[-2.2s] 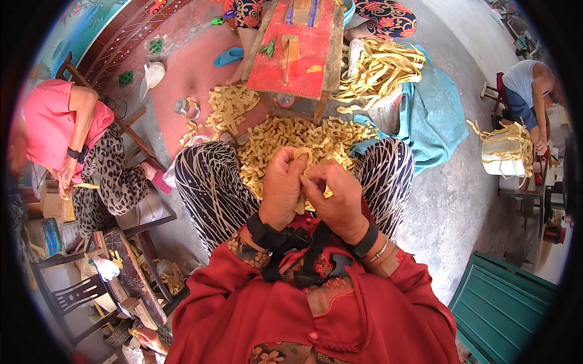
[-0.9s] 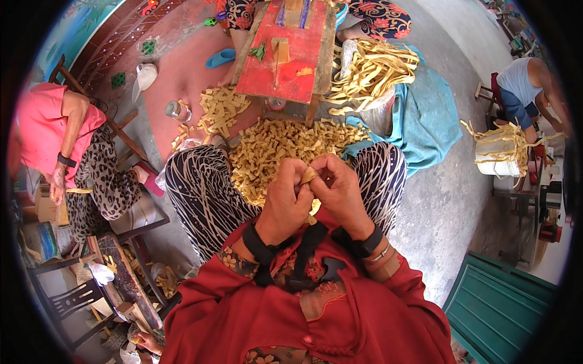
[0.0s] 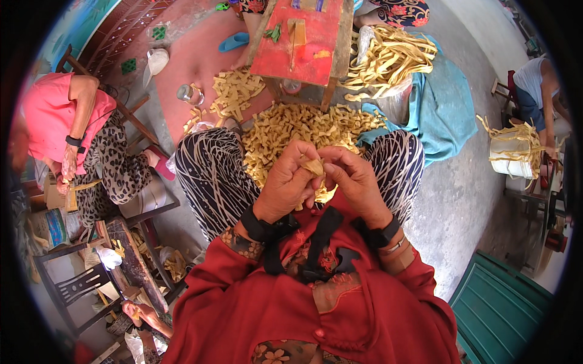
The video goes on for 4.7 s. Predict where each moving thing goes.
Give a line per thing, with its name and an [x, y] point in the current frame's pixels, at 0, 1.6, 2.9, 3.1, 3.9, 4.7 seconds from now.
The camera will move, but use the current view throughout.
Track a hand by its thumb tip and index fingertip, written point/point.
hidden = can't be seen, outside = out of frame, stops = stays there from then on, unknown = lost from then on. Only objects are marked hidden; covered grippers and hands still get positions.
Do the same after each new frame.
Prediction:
short yellow tofu-skin strip: [313, 168] [342, 171] [343, 165] [336, 161] [312, 77] [313, 86]
left hand: [313, 163]/[315, 158] [326, 182]/[340, 168] [320, 163]/[324, 159] [311, 151]/[318, 157] [294, 83]/[292, 84] [284, 85]/[279, 86]
right hand: [326, 167]/[320, 156] [357, 151]/[355, 162] [365, 154]/[356, 158] [371, 145]/[348, 154] [327, 72]/[326, 76] [315, 89]/[326, 91]

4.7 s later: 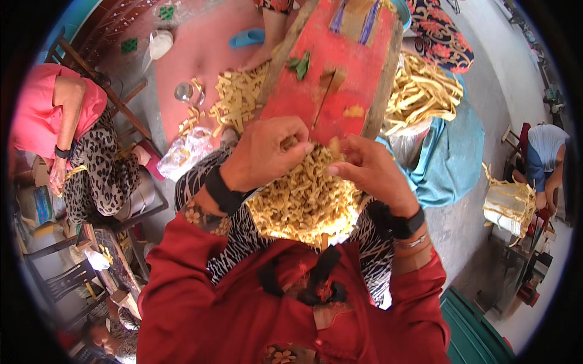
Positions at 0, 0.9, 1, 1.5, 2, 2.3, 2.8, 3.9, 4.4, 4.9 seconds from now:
long yellow tofu-skin strip: [371, 128] [371, 128] [371, 128] [396, 136] [435, 166] [368, 255] [324, 246] [308, 250] [323, 262] [305, 252]
left hand: [302, 142]/[295, 140] [270, 167]/[266, 170] [272, 178]/[273, 176] [284, 181]/[284, 176] [310, 192]/[299, 193] [348, 251]/[359, 245] [312, 213]/[320, 219] [277, 189]/[288, 197] [302, 223]/[316, 237] [287, 237]/[293, 245]
right hand: [337, 155]/[347, 153] [385, 144]/[385, 140] [380, 144]/[381, 140] [387, 152]/[386, 148] [414, 196]/[419, 198] [334, 289]/[335, 282] [319, 301]/[315, 297] [383, 280]/[365, 279] [314, 284]/[302, 285] [304, 293]/[293, 290]

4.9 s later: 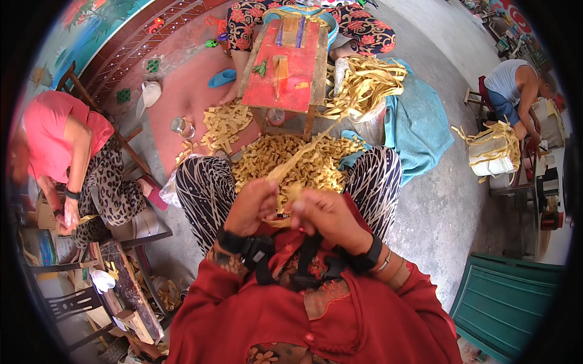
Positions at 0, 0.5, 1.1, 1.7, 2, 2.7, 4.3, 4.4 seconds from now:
long yellow tofu-skin strip: [284, 170] [315, 170] [319, 180] [330, 170] [313, 198] [322, 181] [337, 105] [335, 107]
left hand: [273, 182]/[280, 190] [283, 216]/[280, 208] [286, 206]/[290, 198] [298, 197]/[312, 183] [294, 179]/[323, 184] [264, 159]/[291, 163] [260, 106]/[268, 111] [266, 109]/[273, 114]
right hand: [293, 210]/[285, 217] [282, 200]/[286, 210] [293, 215]/[297, 210] [313, 189]/[311, 178] [329, 184]/[317, 170] [345, 188]/[348, 192] [329, 114]/[322, 120] [322, 116]/[312, 124]

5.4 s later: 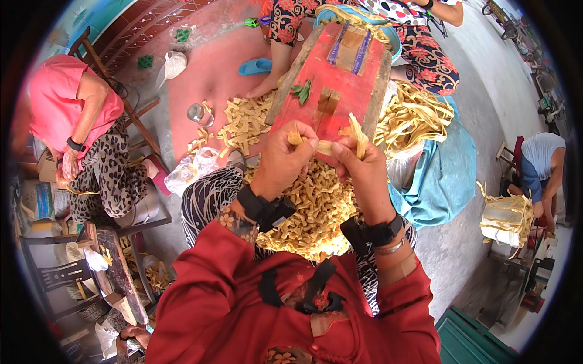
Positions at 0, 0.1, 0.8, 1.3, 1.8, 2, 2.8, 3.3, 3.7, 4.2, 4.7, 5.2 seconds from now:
long yellow tofu-skin strip: [359, 138] [352, 124] [341, 118] [325, 134] [333, 151] [331, 160] [320, 204] [341, 186] [347, 187] [314, 207] [311, 194] [315, 200]
knotted yellow tofu-skin piece: [314, 145] [312, 133] [313, 124] [296, 119] hidden hidden hidden hidden hidden hidden hidden hidden
left hand: [313, 142]/[313, 142] [312, 131]/[311, 131] [309, 119]/[309, 121] [308, 122]/[309, 121] [312, 180]/[307, 167] [311, 165]/[315, 157] [311, 194]/[327, 201] [310, 221]/[309, 219] [304, 218]/[304, 211] [302, 201]/[313, 195] [324, 194]/[324, 171] [295, 172]/[326, 180]
right hand: [338, 147]/[336, 151] [336, 135]/[335, 139] [333, 127]/[332, 133] [327, 141]/[327, 137] [330, 156]/[333, 153] [327, 168]/[330, 162] [299, 249]/[294, 248] [318, 198]/[322, 204] [311, 208]/[312, 215] [320, 205]/[319, 204] [326, 191]/[320, 194] [343, 184]/[339, 186]

